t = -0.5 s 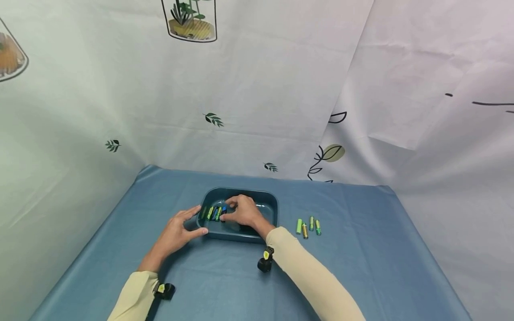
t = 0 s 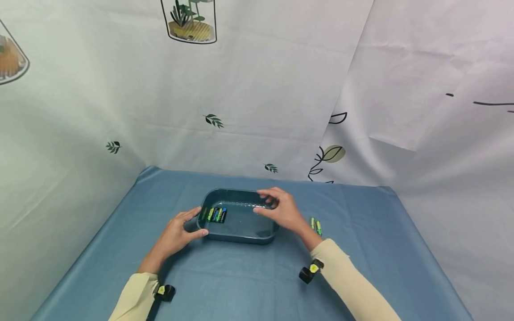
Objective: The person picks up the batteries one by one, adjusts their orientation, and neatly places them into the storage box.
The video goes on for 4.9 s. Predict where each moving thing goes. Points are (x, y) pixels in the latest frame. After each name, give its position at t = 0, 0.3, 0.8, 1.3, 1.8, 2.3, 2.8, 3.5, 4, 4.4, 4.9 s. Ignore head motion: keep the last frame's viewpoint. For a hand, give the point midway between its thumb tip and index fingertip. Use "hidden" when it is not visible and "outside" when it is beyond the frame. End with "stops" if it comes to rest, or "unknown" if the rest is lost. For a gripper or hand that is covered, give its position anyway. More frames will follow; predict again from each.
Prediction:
green and yellow battery: (319, 227) (319, 227) (319, 227) (319, 227) (319, 227) (319, 228) (320, 224) (312, 206) (291, 199) (274, 196) (256, 195)
right hand: (251, 203) (279, 203) (313, 217) (319, 227) (316, 230) (317, 232) (317, 227) (308, 210) (288, 203) (270, 199) (251, 197)

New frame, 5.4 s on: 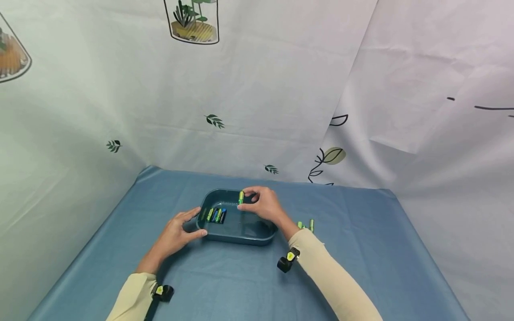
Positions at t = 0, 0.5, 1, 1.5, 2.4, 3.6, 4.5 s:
green and yellow battery: (241, 198) (232, 200) (227, 204) (227, 209) (227, 215) stops
right hand: (236, 201) (227, 202) (220, 206) (220, 212) (220, 217) (270, 202) (313, 219)

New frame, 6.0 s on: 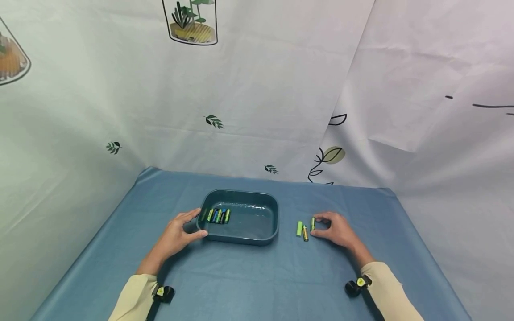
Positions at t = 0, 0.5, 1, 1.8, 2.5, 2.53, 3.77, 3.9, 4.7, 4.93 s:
slim green battery: (312, 224) (311, 213) (299, 199) (268, 194) (246, 196) (245, 197) (229, 207) (229, 208) (231, 214) (231, 215)
right hand: (310, 227) (308, 217) (295, 202) (264, 197) (242, 198) (241, 199) (223, 210) (223, 211) (224, 217) (225, 217)

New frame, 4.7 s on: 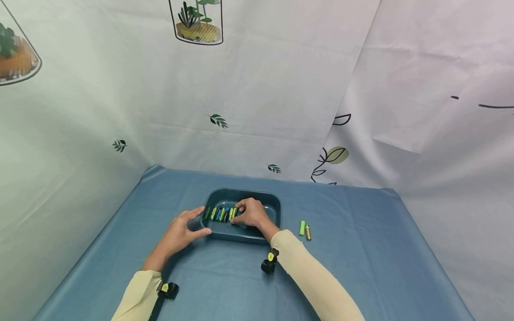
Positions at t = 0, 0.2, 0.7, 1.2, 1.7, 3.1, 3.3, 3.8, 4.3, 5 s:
gold and black battery: (308, 233) (308, 233) (308, 233) (308, 233) (308, 233) (308, 233) (308, 232) (309, 229) (304, 218) (281, 198)
right hand: (227, 216) (228, 216) (230, 210) (254, 203) (296, 211) (305, 235) (305, 235) (305, 233) (300, 221) (277, 201)

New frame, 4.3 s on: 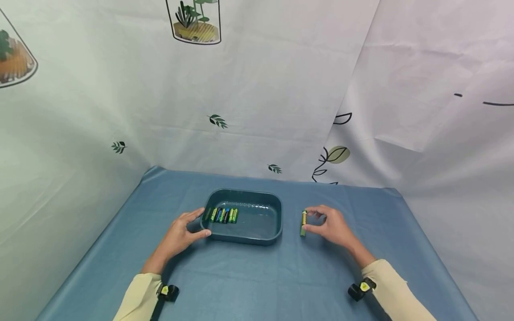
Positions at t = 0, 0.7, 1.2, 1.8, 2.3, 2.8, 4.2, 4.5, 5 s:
gold and black battery: (304, 218) (282, 199) (261, 195) (245, 200) (240, 204) (240, 209) (241, 217) stops
right hand: (301, 222) (277, 202) (257, 197) (241, 201) (235, 206) (233, 211) (243, 206) (269, 206) (301, 219)

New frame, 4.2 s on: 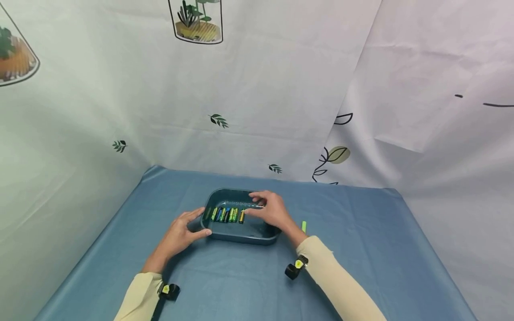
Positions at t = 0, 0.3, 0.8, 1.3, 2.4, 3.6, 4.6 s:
thick lime green battery: (304, 227) (304, 227) (304, 227) (304, 227) (304, 230) (299, 211) (266, 201)
right hand: (243, 206) (270, 205) (301, 218) (302, 229) (301, 233) (295, 215) (261, 205)

